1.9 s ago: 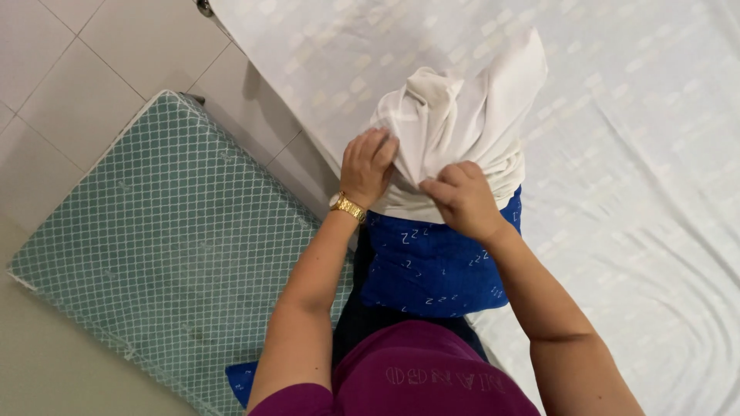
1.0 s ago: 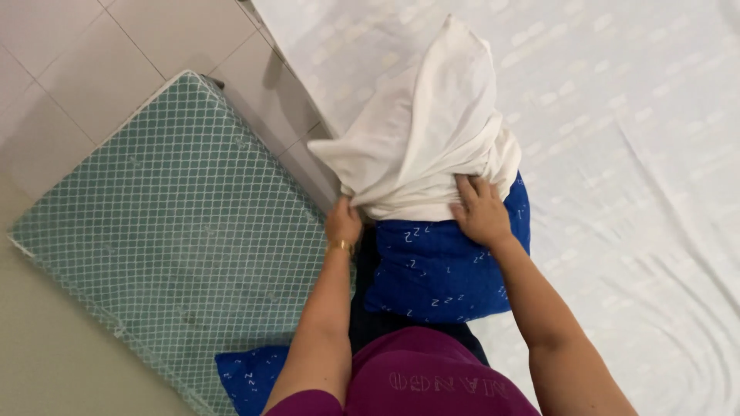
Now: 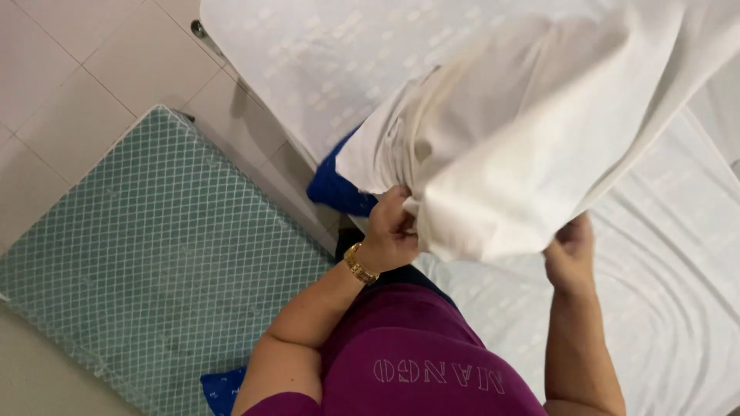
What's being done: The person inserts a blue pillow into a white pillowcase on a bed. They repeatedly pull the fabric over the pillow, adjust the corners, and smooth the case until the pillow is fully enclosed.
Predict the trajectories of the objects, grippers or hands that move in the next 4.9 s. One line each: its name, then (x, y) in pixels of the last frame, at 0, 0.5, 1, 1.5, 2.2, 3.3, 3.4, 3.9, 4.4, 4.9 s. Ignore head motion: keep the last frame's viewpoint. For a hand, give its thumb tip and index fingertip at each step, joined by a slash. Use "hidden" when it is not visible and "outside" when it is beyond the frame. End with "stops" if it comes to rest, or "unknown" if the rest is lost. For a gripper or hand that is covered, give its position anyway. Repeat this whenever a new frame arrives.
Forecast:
blue pillow with Z pattern: (335, 183) (364, 165) (363, 165) (405, 160) (443, 131) (422, 133) (421, 129) (403, 117) (366, 148) (406, 226)
white pillowcase: (509, 144) (500, 208) (500, 206) (495, 220) (475, 224) (473, 253) (472, 252) (472, 258) (481, 238) (521, 286)
left hand: (437, 231)/(426, 203) (420, 262)/(423, 249) (419, 271)/(418, 247) (357, 224)/(356, 228) (369, 160)/(363, 169) (431, 171)/(432, 166) (423, 158)/(421, 156) (402, 143)/(395, 149) (380, 194)/(378, 195) (379, 264)/(383, 254)
right hand: (537, 225)/(553, 190) (550, 274)/(561, 259) (543, 230)/(530, 234) (545, 255)/(540, 262) (546, 291)/(547, 278) (516, 324)/(509, 305) (515, 332)/(510, 310) (515, 352)/(511, 335) (580, 304)/(578, 293) (453, 220)/(465, 221)

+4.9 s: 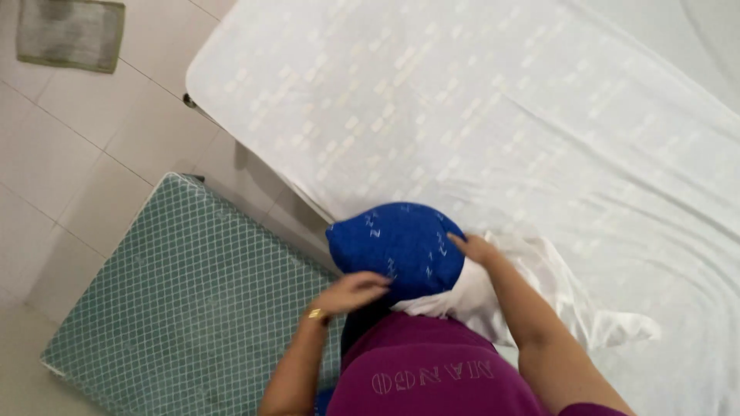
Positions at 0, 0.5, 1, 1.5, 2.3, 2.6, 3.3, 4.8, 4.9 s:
blue pillow with Z pattern: (401, 248) (446, 234) (448, 237) (433, 266) (405, 277) (406, 277) (413, 269) outside outside
white pillowcase: (532, 289) (502, 308) (475, 246) (448, 181) (446, 186) (446, 188) (465, 149) (666, 261) (682, 294)
left hand: (377, 292)/(381, 281) (406, 251)/(411, 228) (474, 345)/(467, 339) (395, 275)/(412, 257) (409, 236)/(412, 227) (410, 235)/(413, 225) (411, 183)/(410, 174) (546, 331)/(582, 329) (555, 290)/(572, 308)
right hand: (449, 233)/(464, 232) (510, 236)/(507, 230) (492, 219)/(490, 216) (447, 222)/(459, 198) (445, 219)/(447, 215) (443, 219)/(445, 219) (447, 195)/(449, 195) outside outside

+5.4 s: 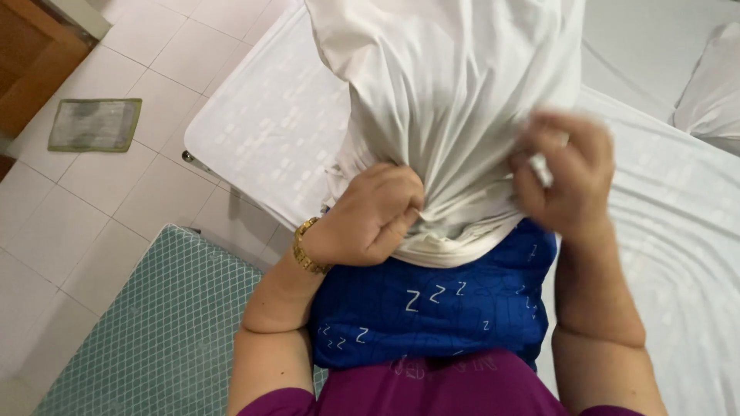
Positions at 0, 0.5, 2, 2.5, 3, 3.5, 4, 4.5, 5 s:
blue pillow with Z pattern: (430, 295) (425, 286) (406, 265) (411, 264) (403, 282) (400, 267) (379, 275) (411, 266) (434, 274)
white pillowcase: (451, 121) (424, 117) (427, 115) (387, 140) (360, 216) (355, 190) (358, 173) (368, 151) (382, 176)
left hand: (410, 208)/(411, 210) (398, 188)/(398, 192) (338, 131)/(336, 115) (320, 172)/(326, 177) (313, 256)/(313, 260) (344, 230)/(342, 220) (336, 210)/(330, 205) (372, 198)/(365, 188) (357, 245)/(355, 238)
right hand: (506, 169)/(513, 136) (486, 125)/(485, 113) (453, 195)/(449, 195) (443, 166)/(443, 158) (416, 230)/(413, 220) (413, 201)/(412, 194) (376, 212)/(370, 203) (377, 184)/(377, 177) (447, 191)/(441, 184)

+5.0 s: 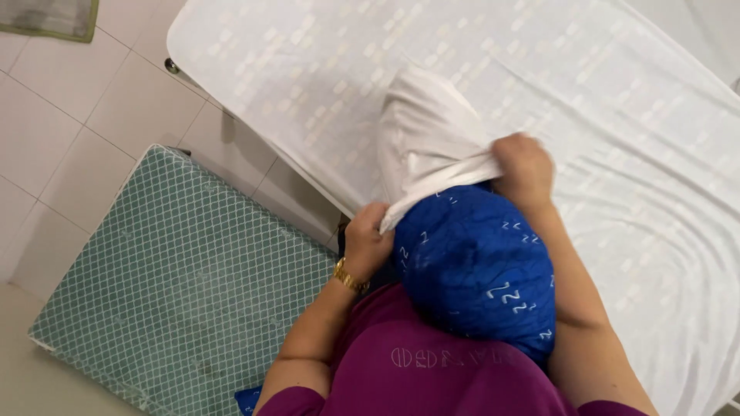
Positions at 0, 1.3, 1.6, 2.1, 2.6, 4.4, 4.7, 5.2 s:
blue pillow with Z pattern: (474, 263) (483, 232) (484, 234) (482, 249) (467, 270) (564, 192) (445, 197) (411, 225)
white pillowcase: (430, 141) (545, 222) (437, 143) (473, 156) (485, 172) (413, 239) (445, 121) (429, 156)
left hand: (391, 219)/(390, 212) (500, 257)/(506, 212) (475, 280)/(479, 218) (477, 291)/(479, 242) (475, 207)/(477, 172) (417, 114)/(437, 117) (400, 145)/(403, 160) (348, 199)/(350, 185)
right hand: (502, 167)/(498, 160) (572, 225)/(563, 220) (546, 218)/(554, 213) (509, 222)/(503, 204) (503, 234)/(498, 219) outside (432, 250)/(436, 190) (439, 259)/(442, 224)

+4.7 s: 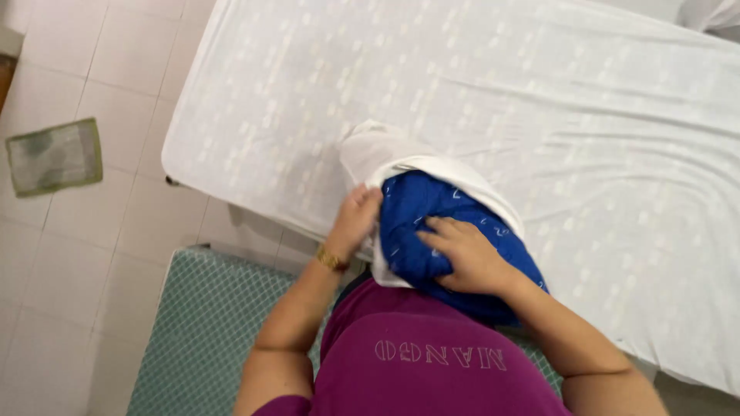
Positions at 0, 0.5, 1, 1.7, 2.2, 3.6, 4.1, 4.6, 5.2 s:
blue pillow with Z pattern: (434, 225) (410, 262) (430, 254) (387, 214) (390, 188) (574, 123) (507, 157) (504, 251) (445, 265)
white pillowcase: (410, 159) (405, 197) (407, 181) (284, 235) (335, 215) (554, 257) (515, 232) (462, 182) (449, 205)
left hand: (379, 193)/(386, 204) (348, 259)/(346, 245) (356, 236)/(365, 242) (201, 193)/(221, 174) (435, 292)/(435, 250) (381, 163)/(358, 156) (358, 147)/(319, 157) (349, 291)/(333, 260) (425, 245)/(425, 245)
right hand: (438, 276)/(422, 224) (445, 285)/(438, 251) (492, 243)/(486, 234) (501, 247)/(489, 222) (479, 244)/(481, 245) (653, 233)/(672, 247) (726, 213)/outside unknown

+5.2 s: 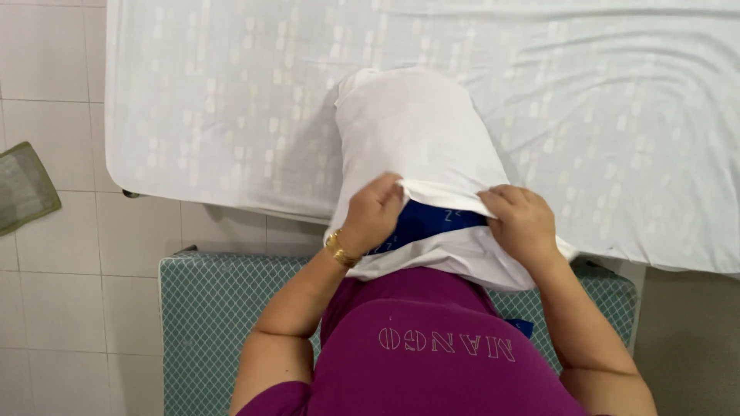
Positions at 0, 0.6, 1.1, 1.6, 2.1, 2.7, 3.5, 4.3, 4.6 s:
blue pillow with Z pattern: (430, 221) (463, 208) (498, 194) hidden hidden hidden hidden (535, 191) hidden
white pillowcase: (422, 156) (442, 163) (409, 176) (374, 159) (377, 87) (375, 126) (378, 128) (380, 171) (311, 135)
left hand: (405, 205)/(405, 205) (328, 209)/(327, 213) (268, 166)/(282, 148) (476, 98)/(477, 39) (325, 77)/(312, 56) (360, 123)/(344, 106) (357, 120)/(337, 100) (285, 119)/(284, 121) (400, 178)/(378, 167)
right hand: (486, 219)/(482, 197) (462, 253)/(453, 243) (534, 176)/(534, 175) (522, 158)/(519, 156) (504, 130)/(513, 113) (425, 128)/(435, 103) (445, 99)/(468, 74) (482, 208)/(481, 198) (463, 184)/(459, 174)

